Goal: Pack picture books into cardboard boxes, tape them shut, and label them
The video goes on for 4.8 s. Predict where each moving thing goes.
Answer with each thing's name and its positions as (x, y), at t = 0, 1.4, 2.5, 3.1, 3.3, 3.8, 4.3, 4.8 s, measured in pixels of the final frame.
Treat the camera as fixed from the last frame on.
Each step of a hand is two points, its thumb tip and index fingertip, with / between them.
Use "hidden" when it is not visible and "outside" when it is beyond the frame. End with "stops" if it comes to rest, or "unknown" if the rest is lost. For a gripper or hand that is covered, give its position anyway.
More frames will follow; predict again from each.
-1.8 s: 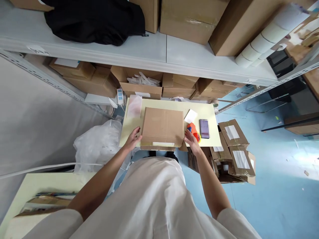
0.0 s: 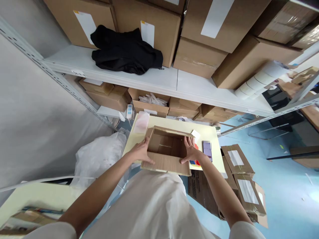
brown cardboard box with white label strips: (167, 149) (172, 141) (174, 145) (173, 146) (172, 143) (172, 142) (171, 140) (171, 138)
pink picture book: (142, 122) (142, 123) (175, 144) (168, 144) (168, 144) (168, 144) (168, 144) hidden
left hand: (154, 163)/(152, 140) (140, 126)/(135, 124) (166, 141)/(170, 140) unknown
right hand: (181, 164)/(185, 137) (150, 160)/(148, 144) (184, 157)/(197, 142) (192, 147)/(192, 139) (194, 140)/(192, 129) (196, 136)/(199, 126) (194, 162)/(185, 148) (187, 146)/(186, 147)

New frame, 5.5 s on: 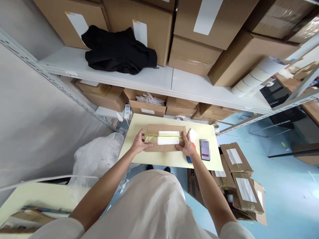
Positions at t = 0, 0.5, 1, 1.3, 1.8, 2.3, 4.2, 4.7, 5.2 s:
brown cardboard box with white label strips: (165, 138) (165, 137) (167, 140) (167, 144) (166, 147) (166, 147) (165, 145) stops
blue and orange tape dispenser: (191, 153) (191, 153) (194, 150) (186, 137) (180, 140) (180, 140) (182, 143) (184, 142) (198, 147)
left hand: (152, 145)/(143, 129) (163, 151)/(161, 133) (161, 155)/(161, 137) (160, 160)/(162, 141) (167, 134)/(168, 137) (168, 134)/(169, 136) (148, 137)/(146, 133) (161, 157)/(162, 130) (162, 153)/(160, 130)
right hand: (176, 147)/(183, 132) (184, 146)/(189, 139) (196, 153)/(198, 150) (195, 132)/(194, 137) (185, 132)/(186, 137) (186, 133)/(186, 138) (185, 137)/(188, 144) (186, 140)/(194, 145) (202, 146)/(206, 150)

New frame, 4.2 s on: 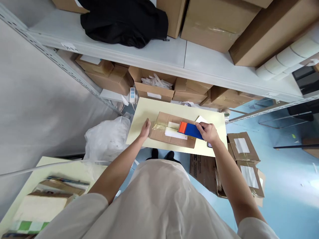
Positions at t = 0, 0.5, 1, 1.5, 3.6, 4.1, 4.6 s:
brown cardboard box with white label strips: (172, 131) (175, 131) (173, 129) (170, 128) (167, 124) (164, 126) (165, 122)
blue and orange tape dispenser: (191, 130) (195, 129) (207, 135) (204, 137) (197, 139) stops
left hand: (155, 122)/(153, 118) (168, 142)/(170, 115) (170, 138)/(168, 115) (193, 145)/(193, 127) (151, 133)/(146, 123) (150, 119)/(149, 120) (150, 119)/(146, 112)
right hand: (196, 124)/(198, 131) (197, 127)/(204, 133) (212, 134)/(216, 138) (208, 136)/(211, 141) (179, 140)/(186, 123) unknown

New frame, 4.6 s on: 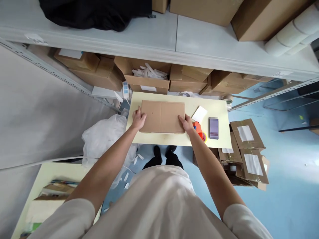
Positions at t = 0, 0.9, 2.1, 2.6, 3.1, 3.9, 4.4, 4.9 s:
brown cardboard box with white label strips: (162, 117) (168, 116) (166, 119) stops
blue and orange tape dispenser: (198, 131) (195, 129) (186, 142) (181, 142) (182, 139) (186, 117) (195, 127) (182, 156)
left hand: (145, 115)/(141, 107) (184, 109)/(184, 108) (179, 115)/(176, 112) (182, 119)/(181, 114) unknown

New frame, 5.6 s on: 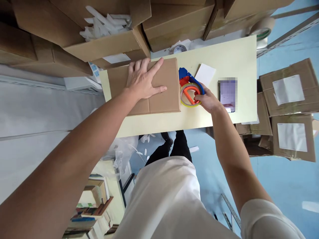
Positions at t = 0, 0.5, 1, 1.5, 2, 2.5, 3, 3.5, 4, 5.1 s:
brown cardboard box with white label strips: (145, 88) (145, 88) (147, 91) (146, 91) (146, 89) (140, 98) (141, 97) (142, 100) (143, 102) (145, 103)
blue and orange tape dispenser: (190, 88) (184, 125) (180, 75) (190, 108) (186, 130) (188, 93) (192, 129) (197, 141) (241, 46) hidden
left hand: (165, 90)/(162, 59) (165, 84)/(153, 54) (162, 87)/(154, 58) (163, 87)/(153, 60) (159, 78)/(142, 53) (169, 94)/(161, 67) (168, 91)/(159, 68) (164, 95)/(154, 70) (135, 113)/(130, 102) (136, 132)/(128, 120)
right hand: (194, 98)/(191, 82) (184, 135)/(188, 119) (182, 78)/(183, 69) (196, 116)/(191, 101) (190, 138)/(189, 121) (192, 102)/(189, 89) (202, 135)/(194, 119) (203, 147)/(199, 129) unknown

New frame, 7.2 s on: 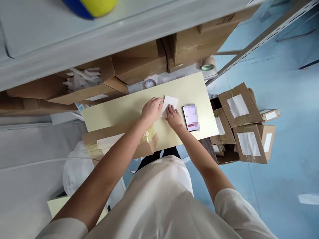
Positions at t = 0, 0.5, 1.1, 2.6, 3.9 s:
white shipping label paper: (169, 104) (169, 106) (169, 107) (158, 100) (156, 97)
left hand: (161, 105)/(164, 103) (160, 105)/(161, 103) (165, 111)/(169, 109) (161, 96)/(159, 97) (163, 94)/(160, 94)
right hand: (168, 118)/(166, 108) (170, 121)/(167, 121) (168, 111)/(168, 110) (164, 102)/(162, 105) (161, 103)/(164, 96)

